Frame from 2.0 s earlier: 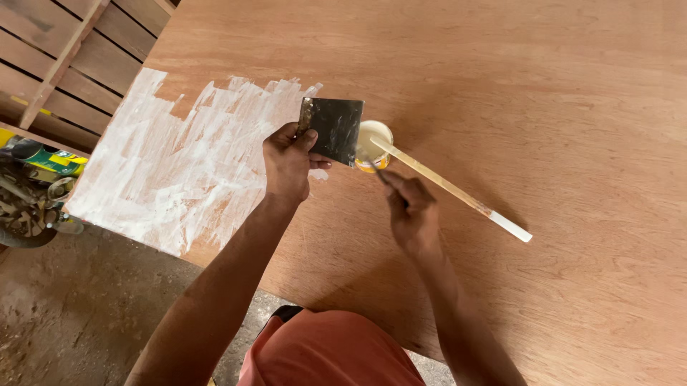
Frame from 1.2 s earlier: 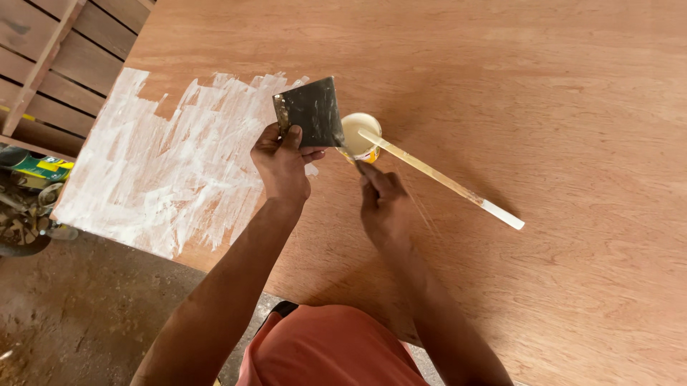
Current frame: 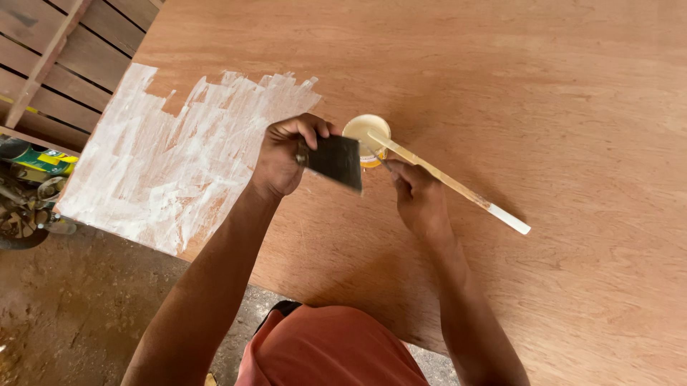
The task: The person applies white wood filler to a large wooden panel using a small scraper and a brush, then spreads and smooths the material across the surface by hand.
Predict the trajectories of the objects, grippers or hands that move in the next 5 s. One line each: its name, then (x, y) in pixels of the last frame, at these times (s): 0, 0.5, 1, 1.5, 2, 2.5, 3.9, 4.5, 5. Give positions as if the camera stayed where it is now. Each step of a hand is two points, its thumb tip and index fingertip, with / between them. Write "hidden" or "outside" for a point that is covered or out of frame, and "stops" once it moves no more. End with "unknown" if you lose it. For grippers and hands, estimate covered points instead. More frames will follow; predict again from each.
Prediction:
square metal scraper: (333, 161) (303, 179) (269, 168) (280, 176) (361, 162) (338, 138) (314, 164) (332, 152) (430, 164)
black-handled knife: (393, 172) (348, 187) (250, 193) (256, 190) (300, 165) (334, 166) (310, 163) (317, 160) (293, 141)
white-tipped wooden stirring stick: (449, 181) (449, 181) (449, 181) (462, 204) (444, 197) stops
left hand: (322, 146)/(312, 145) (292, 190)/(299, 182) (251, 185)/(262, 192) (261, 184)/(268, 195) (304, 168)/(303, 180) (343, 162)/(341, 175) (315, 165)/(312, 166) (323, 164)/(317, 163) (311, 155)/(298, 131)
right hand: (393, 173)/(388, 161) (354, 200)/(357, 194) (406, 176)/(415, 157) (463, 206)/(478, 187) (352, 168)/(370, 157) (336, 130)/(333, 121) (315, 158)/(314, 147) (332, 156)/(333, 151) (417, 170)/(419, 179)

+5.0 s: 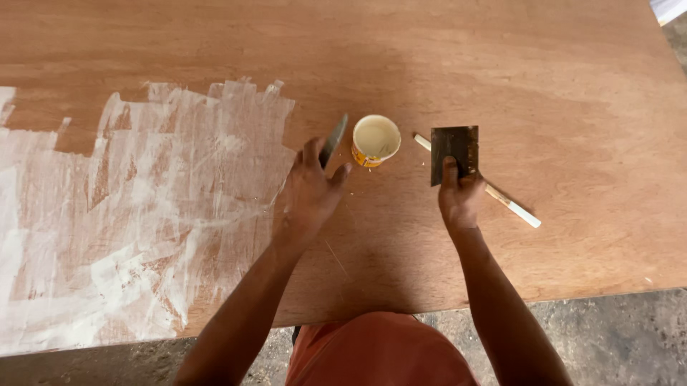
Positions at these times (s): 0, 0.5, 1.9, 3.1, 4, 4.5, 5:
square metal scraper: (454, 154) (447, 182) (382, 169) (332, 182) (303, 180) (290, 193) (286, 199)
black-handled knife: (323, 159) (366, 138) (188, 252) (362, 188) (391, 96) (373, 104) (395, 105)
yellow paper cup of filler: (376, 140) (383, 138) (352, 103) stops
left hand: (348, 170)/(326, 147) (391, 163)/(376, 102) (191, 245)/(193, 243) (324, 188)/(331, 180) (294, 186)/(289, 180) (277, 199)/(274, 197) (274, 206)/(270, 199)
right hand: (445, 162)/(442, 169) (448, 190)/(449, 188) (386, 172)/(391, 164) (396, 205)/(392, 206) (403, 93)/(402, 96) (374, 100)/(381, 98) (407, 104)/(412, 109)

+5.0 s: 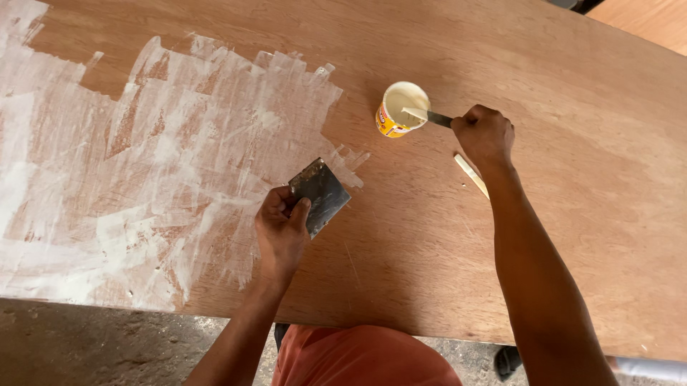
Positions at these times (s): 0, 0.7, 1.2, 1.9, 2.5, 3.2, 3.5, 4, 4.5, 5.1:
square metal scraper: (319, 196) (302, 197) (307, 200) (306, 203) (315, 203) (307, 198) (304, 204) (303, 211) (333, 246) (370, 266)
black-handled knife: (447, 121) (414, 196) (445, 207) (420, 102) (440, 119) (409, 210) (413, 224) (439, 236) (484, 198) (412, 74)
left hand: (305, 200)/(302, 191) (287, 202)/(284, 198) (291, 204)/(288, 198) (291, 206)/(289, 200) (300, 206)/(298, 201) (290, 201)/(287, 196) (290, 206)/(286, 199) (286, 215)/(284, 209) (318, 254)/(313, 247) (356, 280)/(348, 276)
right hand: (460, 123)/(463, 129) (424, 202)/(422, 197) (461, 223)/(450, 211) (431, 103)/(433, 101) (453, 121)/(454, 125) (422, 213)/(425, 213) (423, 230)/(422, 224) (451, 247)/(444, 239) (470, 211)/(486, 208) (399, 129)/(430, 65)

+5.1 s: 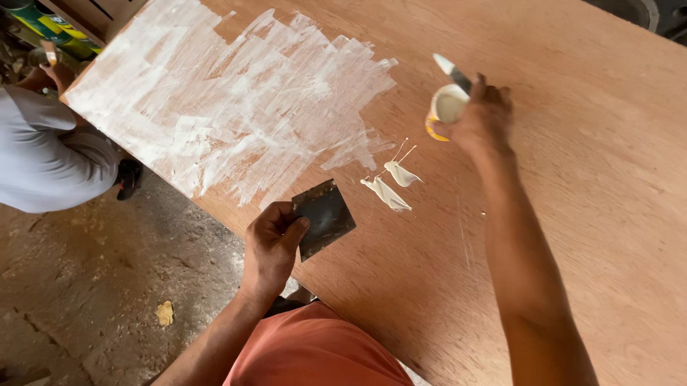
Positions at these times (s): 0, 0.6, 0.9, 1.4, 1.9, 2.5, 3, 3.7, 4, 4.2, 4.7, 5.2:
square metal scraper: (323, 219) (378, 210) (386, 232) (446, 158) (378, 169) (426, 92) (328, 213) (413, 74) (391, 81) (399, 107) (378, 109) (261, 234)
black-handled knife: (463, 81) (562, 134) (568, 140) stops
yellow paper cup of filler: (448, 112) (551, 146) stops
left hand: (304, 222)/(300, 217) (360, 205)/(362, 201) (368, 220)/(377, 217) (209, 205)/(210, 188) (194, 179)/(198, 164) (201, 179)/(203, 165) (212, 186)/(215, 171) (196, 188)/(199, 175) (204, 183)/(207, 170) (211, 178)/(212, 165) (210, 170)/(214, 157) (217, 178)/(221, 163)
right hand: (433, 132)/(487, 79) (518, 159)/(589, 128) (382, 258)/(396, 216) (449, 164)/(453, 159) (386, 173)/(387, 167) (433, 107)/(431, 101) (337, 224)/(332, 206) (421, 76)/(422, 72) (399, 94)/(388, 78) (406, 125)/(400, 113) (379, 121)/(378, 107) (264, 240)/(262, 223)

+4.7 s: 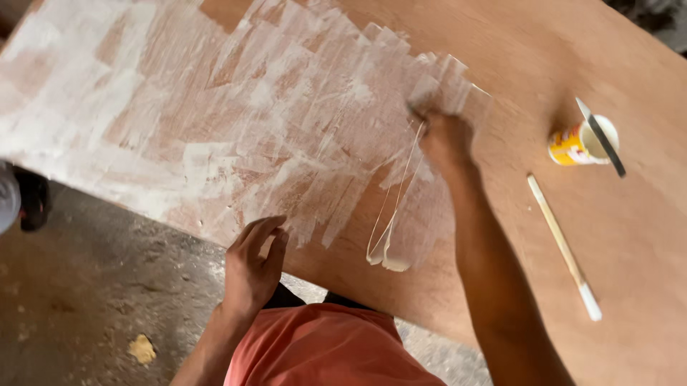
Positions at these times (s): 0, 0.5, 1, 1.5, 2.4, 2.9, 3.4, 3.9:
square metal scraper: (420, 112) (347, 281) (386, 276) (340, 253) (324, 313) (356, 324) (410, 257) (370, 289)
left hand: (283, 227)/(283, 210) (280, 229)/(287, 212) (291, 294)/(302, 240) (282, 279)/(288, 232) stops
right hand: (423, 125)/(418, 108) (349, 286)/(346, 269) (396, 279)/(387, 267) (347, 262)/(343, 248) (337, 316)/(321, 305) (358, 324)/(350, 316) (424, 263)/(408, 251) (381, 290)/(371, 281)

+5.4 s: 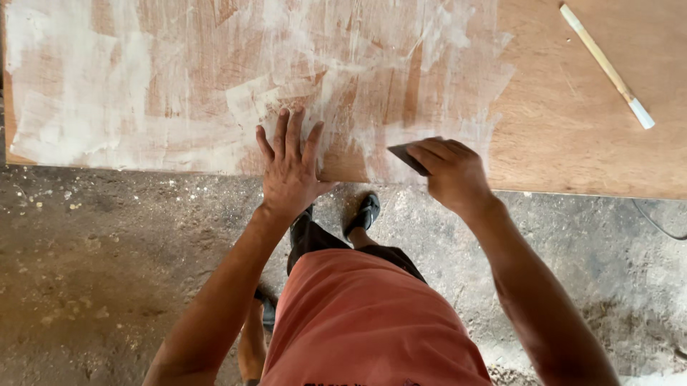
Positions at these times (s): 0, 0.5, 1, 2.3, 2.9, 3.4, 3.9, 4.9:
square metal scraper: (413, 155) (432, 172) (411, 41) (449, 122) (391, 159) (370, 191) (360, 201) (517, 128)
left hand: (336, 190)/(316, 124) (340, 193)/(323, 127) (344, 191)/(332, 126) (346, 187)/(336, 121) (248, 181)/(222, 177) (252, 161)/(277, 152) (262, 163)/(284, 158) (500, 140)/(496, 137)
right hand: (424, 161)/(411, 160) (439, 188)/(417, 175) (421, 45)/(409, 34) (445, 149)/(423, 140) (395, 161)/(387, 163) (381, 194)/(356, 185) (376, 207)/(354, 194) (660, 19)/(667, 12)

